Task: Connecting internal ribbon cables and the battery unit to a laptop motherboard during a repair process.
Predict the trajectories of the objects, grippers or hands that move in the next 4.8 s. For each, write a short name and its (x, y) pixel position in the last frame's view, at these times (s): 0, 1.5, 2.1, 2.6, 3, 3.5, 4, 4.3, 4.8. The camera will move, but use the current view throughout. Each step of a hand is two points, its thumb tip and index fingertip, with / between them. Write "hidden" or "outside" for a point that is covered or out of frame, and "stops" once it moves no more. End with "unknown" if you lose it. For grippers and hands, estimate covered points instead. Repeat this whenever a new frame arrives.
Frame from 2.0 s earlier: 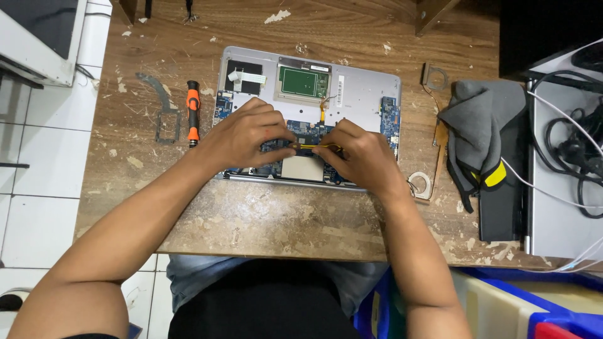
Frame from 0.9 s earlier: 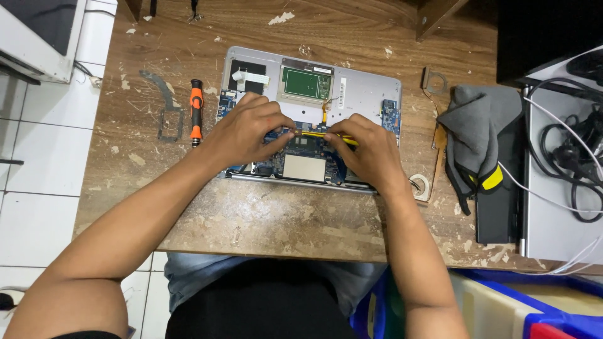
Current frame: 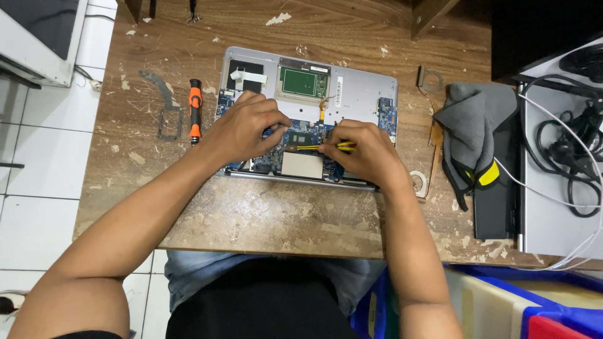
yellow-handled thin tool: (321, 147) (333, 134) (332, 135) (331, 136) (331, 136) (332, 137) (322, 137) (315, 135) (314, 147)
left hand: (283, 130)/(285, 128) (286, 139)/(284, 133) (283, 132)/(284, 128) (282, 130)/(283, 126) (282, 132)/(283, 127) (282, 137)/(285, 126) (280, 137)/(286, 128) (274, 138)/(286, 130) (272, 136)/(284, 131)
right hand: (323, 150)/(329, 151) (332, 137)/(340, 136) (330, 137)/(339, 138) (329, 138)/(338, 139) (329, 139)/(339, 142) (332, 140)/(341, 142) (323, 138)/(328, 142) (316, 138)/(322, 140) (317, 152)/(322, 153)

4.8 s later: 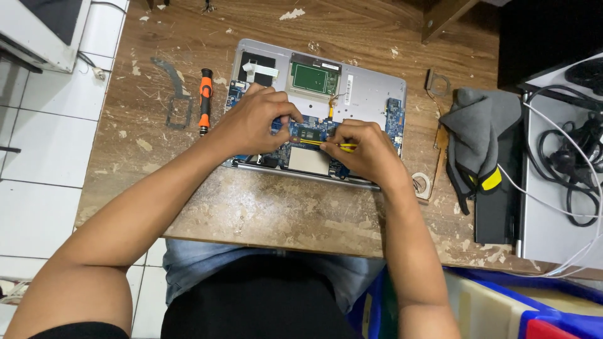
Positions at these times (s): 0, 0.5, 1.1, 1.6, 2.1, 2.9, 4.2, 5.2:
yellow-handled thin tool: (324, 143) (347, 144) (351, 134) (327, 131) (341, 133) (340, 125) (350, 129) (331, 126)
left hand: (283, 130)/(294, 125) (286, 126)/(294, 125) (288, 126)/(293, 124) (287, 125)/(293, 125) (287, 124)/(293, 125) (289, 125)/(293, 123) (291, 133)/(309, 134) (286, 125)/(295, 124)
right hand: (326, 148)/(332, 149) (346, 149)/(353, 147) (349, 137)/(355, 134) (327, 136)/(334, 136) (339, 138)/(345, 136) (339, 127)/(345, 126) (352, 131)/(359, 132) (331, 127)/(335, 124)

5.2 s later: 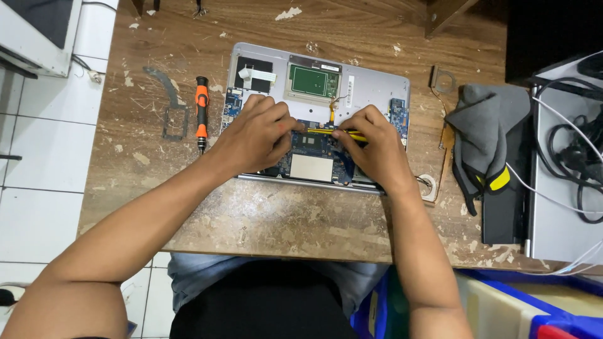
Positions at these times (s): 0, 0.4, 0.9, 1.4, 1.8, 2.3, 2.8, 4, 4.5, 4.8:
yellow-handled thin tool: (334, 132) (340, 132) (357, 134) (359, 124) (334, 131) (344, 132) (359, 132) (330, 129) (346, 133) (355, 133)
left hand: (287, 133)/(296, 132) (285, 137)/(300, 136) (295, 141)/(317, 137) (290, 132)/(314, 112) (284, 130)/(294, 130) (291, 133)/(299, 136) (296, 140)/(319, 133) (286, 128)/(294, 132) (292, 135)/(306, 136) (292, 140)/(313, 137)
right hand: (333, 133)/(337, 130) (340, 131)/(348, 133) (358, 135)/(367, 133) (359, 125)/(364, 121) (334, 131)/(339, 130) (348, 131)/(357, 131) (361, 135)/(369, 131) (331, 129)/(340, 128) (348, 134)/(353, 133) (357, 137)/(364, 135)

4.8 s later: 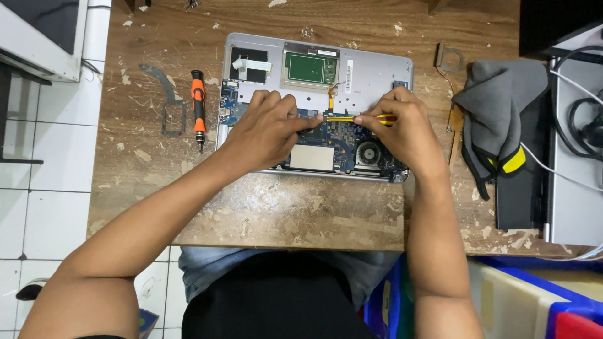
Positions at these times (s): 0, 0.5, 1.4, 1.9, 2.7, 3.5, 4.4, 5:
yellow-handled thin tool: (355, 119) (357, 118) (340, 118) (355, 120) (342, 119) (355, 119) (353, 118) (358, 117)
left hand: (290, 129)/(312, 126) (290, 128)/(313, 123) (282, 121)/(293, 122) (289, 126)/(305, 124) (284, 123)/(295, 124) (290, 127)/(303, 125) (290, 126)/(305, 122) (291, 128)/(310, 121)
right hand: (358, 123)/(365, 121) (361, 121)/(369, 113) (345, 119)/(356, 121) (359, 123)/(371, 121) (345, 122)/(357, 124) (357, 122)/(369, 120) (355, 121)/(367, 121) (360, 119)/(373, 117)

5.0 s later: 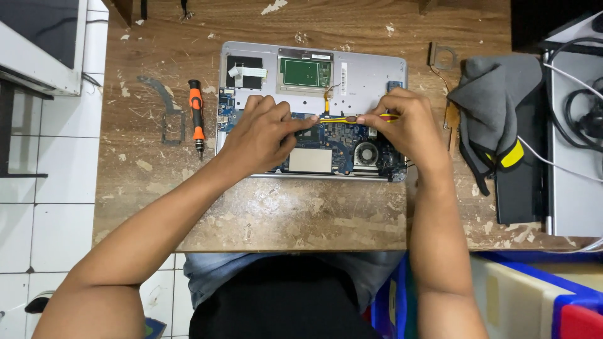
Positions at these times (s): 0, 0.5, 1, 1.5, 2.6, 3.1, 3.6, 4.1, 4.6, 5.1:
yellow-handled thin tool: (354, 119) (353, 120) (344, 121) (338, 123) (353, 110) stops
right hand: (356, 120)/(369, 118) (356, 123)/(368, 121) (347, 124)/(358, 124) (343, 124)/(353, 125) (360, 103)/(367, 104) (360, 104)/(367, 105) (360, 105)/(367, 106) (356, 110)/(363, 108) stops

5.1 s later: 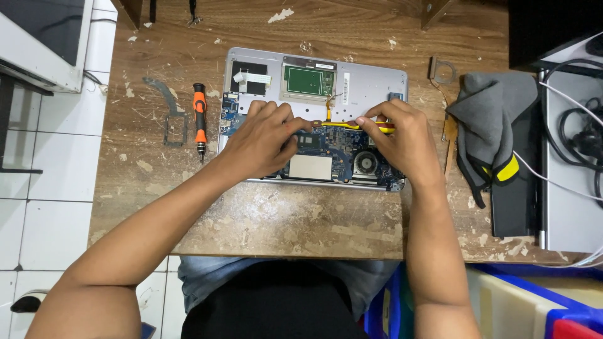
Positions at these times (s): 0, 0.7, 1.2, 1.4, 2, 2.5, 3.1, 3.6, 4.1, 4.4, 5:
yellow-handled thin tool: (353, 124) (354, 125) (355, 127) (355, 129) (357, 133) (356, 132) (347, 132) (340, 131) (350, 130) (338, 132) (348, 132)
right hand: (359, 121)/(365, 119) (360, 121)/(367, 121) (357, 124)/(366, 126) (357, 127)/(368, 131) (363, 133)/(375, 137) (362, 133)/(374, 135) (348, 132)/(363, 133) (343, 131)/(359, 133) (352, 130)/(370, 129) (341, 132)/(358, 133) (350, 134)/(365, 131)

